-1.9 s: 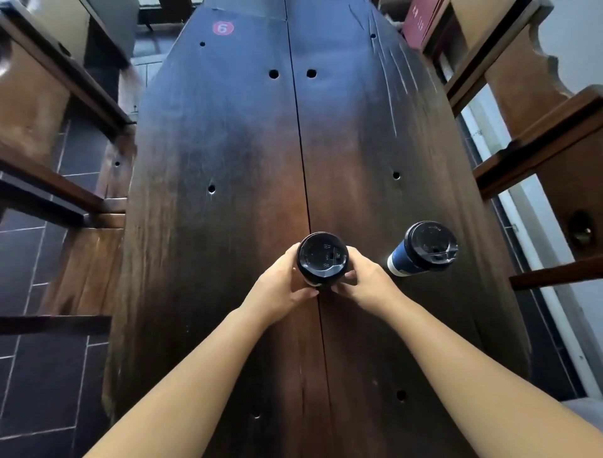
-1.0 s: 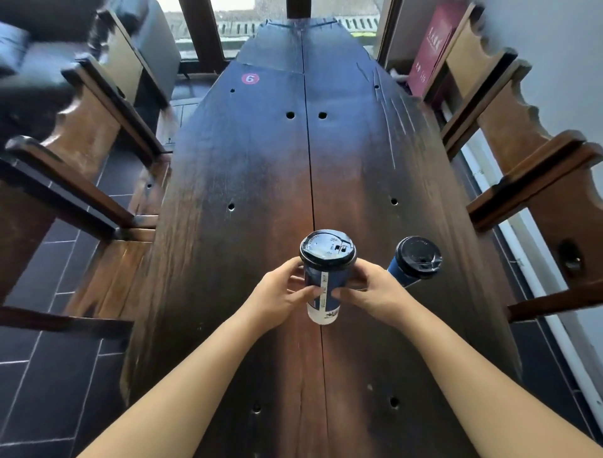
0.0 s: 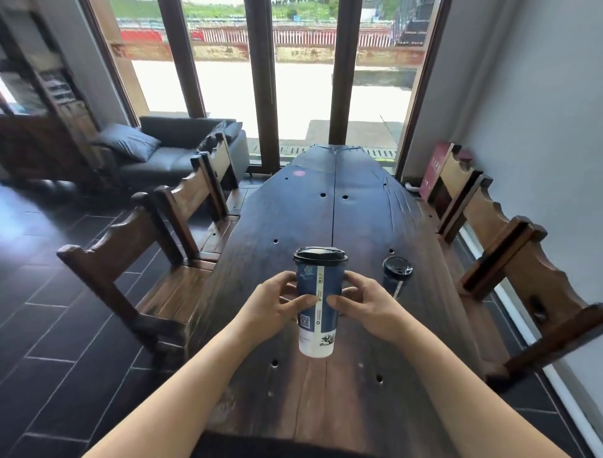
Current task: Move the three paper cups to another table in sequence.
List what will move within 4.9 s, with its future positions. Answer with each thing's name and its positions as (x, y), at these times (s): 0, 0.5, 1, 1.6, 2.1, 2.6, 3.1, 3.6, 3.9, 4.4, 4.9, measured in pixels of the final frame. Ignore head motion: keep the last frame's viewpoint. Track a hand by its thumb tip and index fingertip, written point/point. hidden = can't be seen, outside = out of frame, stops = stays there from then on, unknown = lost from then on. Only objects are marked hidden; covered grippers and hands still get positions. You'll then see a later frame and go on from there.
blue paper cup with black lid: (318, 302) (123, 323) outside outside outside hidden hidden hidden hidden hidden hidden
left hand: (314, 295)/(310, 281) (118, 318)/(112, 306) outside outside unknown
right hand: (325, 297)/(323, 276) (139, 312)/(133, 296) outside outside outside unknown

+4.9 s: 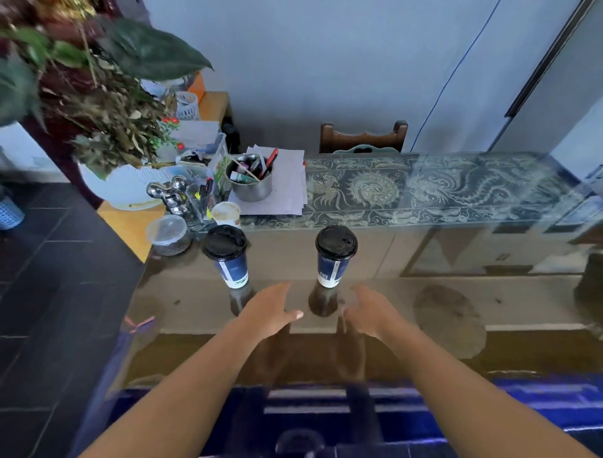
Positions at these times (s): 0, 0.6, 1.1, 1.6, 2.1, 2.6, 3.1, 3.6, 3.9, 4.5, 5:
left hand: (301, 310)/(288, 279) outside/(59, 446) outside unknown
right hand: (346, 310)/(343, 299) (138, 427)/(147, 378) outside unknown

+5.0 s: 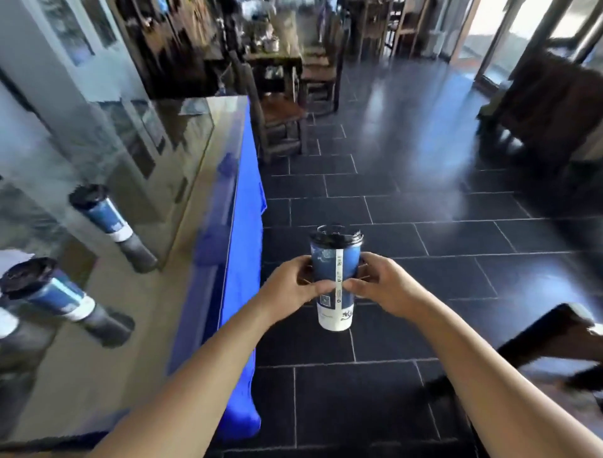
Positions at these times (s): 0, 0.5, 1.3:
blue paper cup with black lid: (335, 279) (258, 169) (144, 158)
left hand: (336, 284)/(330, 268) (261, 168)/(252, 170) (154, 162)/(135, 160)
right hand: (341, 284)/(342, 268) (266, 168)/(261, 165) (157, 156)/(145, 155)

